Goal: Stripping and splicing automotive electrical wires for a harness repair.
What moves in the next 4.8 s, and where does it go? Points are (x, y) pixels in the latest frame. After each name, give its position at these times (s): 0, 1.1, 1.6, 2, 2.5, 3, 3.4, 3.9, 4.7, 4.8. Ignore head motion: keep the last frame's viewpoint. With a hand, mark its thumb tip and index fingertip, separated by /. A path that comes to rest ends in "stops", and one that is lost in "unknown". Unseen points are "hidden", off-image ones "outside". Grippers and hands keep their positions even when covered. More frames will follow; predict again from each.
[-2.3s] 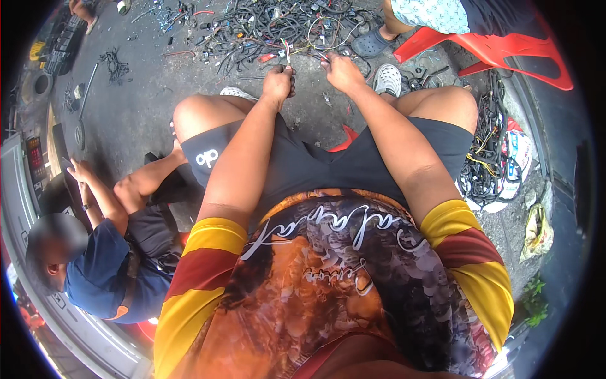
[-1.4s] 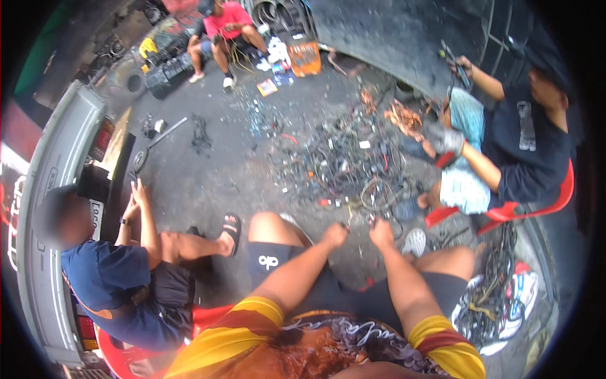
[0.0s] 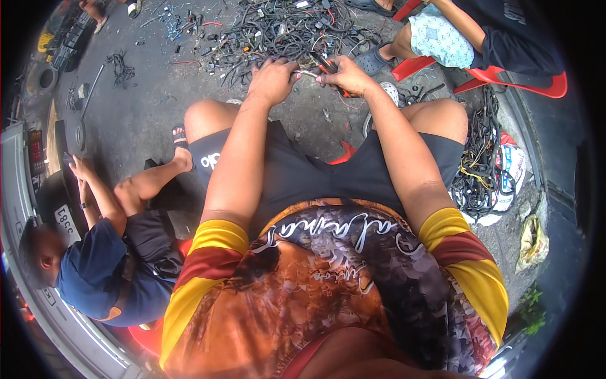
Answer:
orange utility knife: (330, 68) (315, 74) (312, 80) (317, 79) (339, 85) (311, 83) (320, 85) (324, 76) (326, 81) (324, 83)
bundle of short multicolored wires: (303, 72) (304, 68) (297, 74) (294, 75) (321, 81) (296, 72) (305, 83) (299, 69) (312, 71) (312, 72)
left hand: (297, 71)/(294, 61) (301, 70)/(305, 77) (302, 79)/(304, 84) (294, 81)/(296, 87) (319, 83)/(319, 92) (293, 76)/(296, 85) (303, 85)/(307, 95) (292, 76)/(300, 83) (310, 81)/(313, 90) (309, 83)/(312, 91)
right hand: (317, 81)/(318, 75) (319, 79)/(321, 72) (322, 86)/(320, 81) (313, 81)/(317, 76) (341, 92)/(345, 91) (308, 85)/(313, 82) (326, 94)/(325, 92) (316, 76)/(321, 76) (325, 86)/(330, 78) (328, 91)/(330, 79)

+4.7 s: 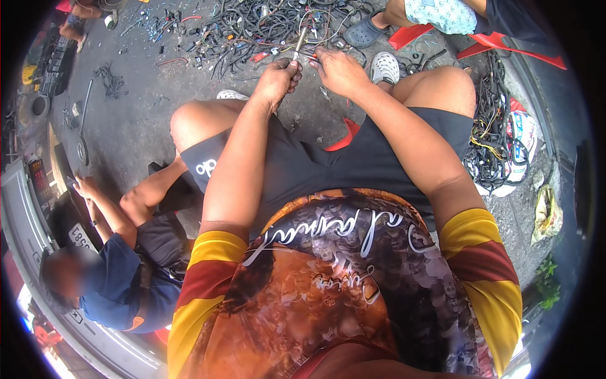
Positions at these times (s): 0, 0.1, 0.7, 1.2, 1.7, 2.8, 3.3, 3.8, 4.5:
orange utility knife: (314, 59) (313, 61) (313, 64) (336, 63) (307, 68) (319, 62) (314, 63) (310, 68) (312, 69)
bundle of short multicolored wires: (297, 51) (298, 52) (286, 54) (308, 62) (293, 59) (297, 61) (294, 58) (299, 58) (301, 59)
left hand: (297, 62)/(302, 70) (297, 64)/(301, 72) (288, 63)/(294, 71) (301, 69)/(300, 78) (290, 66)/(291, 76) (294, 68)/(299, 73) (295, 68)/(300, 75) (300, 71)/(306, 77) (306, 73)/(305, 71)
right hand: (314, 65)/(318, 55) (318, 69)/(319, 56) (311, 65)/(318, 61) (338, 71)/(337, 67) (305, 73)/(310, 68) (314, 65)/(321, 61) (308, 65)/(313, 63) (306, 72)/(317, 66) (305, 75)/(315, 65)

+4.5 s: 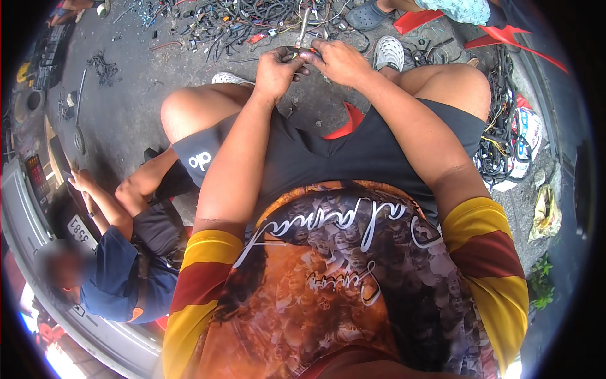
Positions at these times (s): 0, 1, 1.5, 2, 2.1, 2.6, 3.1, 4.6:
orange utility knife: (312, 51) (324, 47) (301, 50) (319, 36) (318, 34) (313, 44) (307, 49) (312, 45)
bundle of short multicolored wires: (300, 41) (302, 51) (287, 45) (284, 40) (286, 42) (291, 46) (295, 46) (284, 47)
left hand: (305, 56)/(304, 53) (298, 57)/(291, 63) (284, 51)/(280, 56) (281, 49)/(278, 54) (282, 49)/(283, 55) (296, 54)/(296, 57) (299, 56)/(301, 63) (282, 54)/(287, 63)
right hand: (304, 58)/(315, 47) (323, 48)/(335, 57) (300, 49)/(309, 51) (315, 34)/(320, 44) (311, 31)/(314, 39) (307, 43)/(311, 41) (306, 50)/(314, 48) (305, 45)/(313, 50)

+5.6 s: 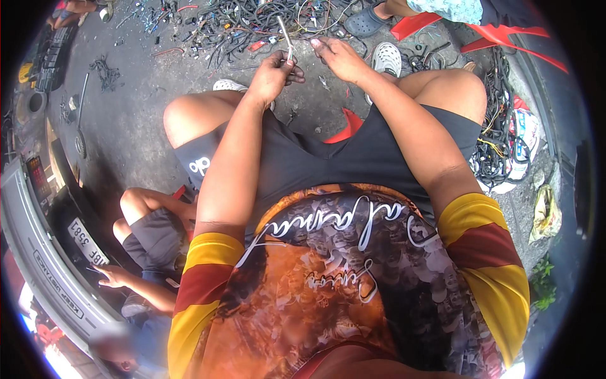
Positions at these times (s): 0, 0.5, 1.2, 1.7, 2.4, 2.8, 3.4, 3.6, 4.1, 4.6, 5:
orange utility knife: (320, 44) (320, 51) (311, 56) (312, 57) (312, 56) (312, 58) (313, 57) (310, 58) (324, 47) (322, 47) (323, 36)
left hand: (292, 59)/(296, 62) (299, 63)/(297, 60) (298, 59)/(303, 67) (298, 59)/(304, 66) (298, 60)/(304, 67) (296, 59)/(301, 66) (298, 59)/(302, 67) (298, 60)/(303, 69) (283, 64)/(286, 73) (292, 61)/(283, 62) (294, 56)/(282, 51)
right hand: (311, 42)/(313, 44) (314, 53)/(321, 48) (308, 59)/(320, 56) (308, 60)/(318, 56) (308, 60)/(317, 57) (307, 59)/(315, 57) (308, 59)/(316, 58) (307, 60)/(317, 58) (323, 48)/(333, 55) (310, 49)/(319, 46) (308, 47)/(320, 40)

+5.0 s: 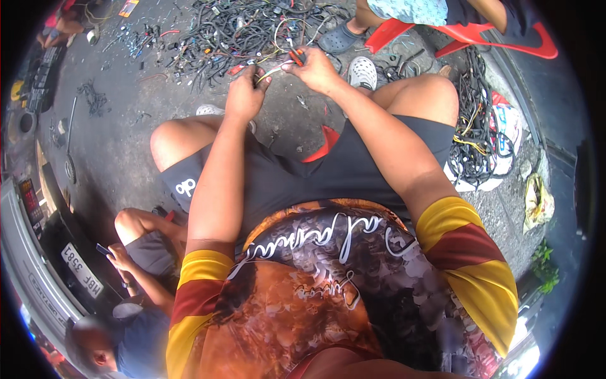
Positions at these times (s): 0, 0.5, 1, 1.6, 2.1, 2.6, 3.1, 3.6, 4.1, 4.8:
orange utility knife: (296, 58) (310, 49) (316, 40) (331, 32) (336, 33) (359, 20) (367, 17) (322, 37) (310, 42) (294, 51)
bundle of short multicolored wires: (275, 70) (276, 55) (272, 45) (251, 36) (264, 39) (284, 82) (290, 89) stops
short yellow wire: hidden hidden hidden (292, 36) (298, 34) (324, 42) (333, 40) (287, 31) (284, 41) (286, 36)
left hand: (269, 79)/(258, 76) (272, 68)/(268, 63) (271, 60)/(271, 54) (264, 45)/(267, 44) (277, 49)/(283, 49) (285, 86)/(277, 88) (300, 46)/(303, 51) (270, 49)/(280, 59) (270, 58)/(275, 67) (269, 57)/(275, 60)
right hand: (282, 69)/(293, 62) (288, 55)/(292, 47) (286, 47)/(291, 41) (308, 29)/(308, 28) (316, 21)/(316, 23) (340, 15)/(347, 15) (352, 16)/(354, 16) (307, 33)/(311, 38) (294, 38)/(299, 41) (275, 55)/(282, 45)

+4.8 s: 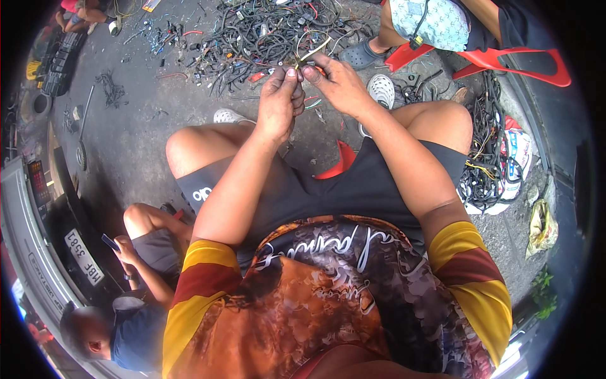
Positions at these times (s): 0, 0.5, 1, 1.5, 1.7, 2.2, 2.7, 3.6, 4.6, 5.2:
orange utility knife: (318, 68) (314, 69) (339, 49) (318, 75) (317, 75) (315, 74) (313, 76) (309, 79) (319, 91) (305, 87)
short yellow wire: (312, 52) (310, 49) (307, 58) (312, 55) (313, 56) (313, 58) (308, 65) (308, 67) (306, 63) (298, 73)
left hand: (293, 71)/(300, 76) (299, 75)/(306, 78) (292, 76)/(297, 85) (296, 76)/(300, 84) (296, 78)/(302, 85) (298, 79)/(302, 86) (295, 80)/(298, 87) (292, 81)/(296, 88) (291, 81)/(296, 90) (287, 86)/(291, 94)
right hand: (300, 71)/(306, 60) (299, 74)/(300, 67) (325, 47)/(331, 52) (301, 77)/(294, 67) (301, 78)/(295, 68) (299, 78)/(297, 70) (295, 79)/(299, 71) (294, 81)/(306, 76) (294, 81)/(294, 79) (288, 89)/(294, 79)

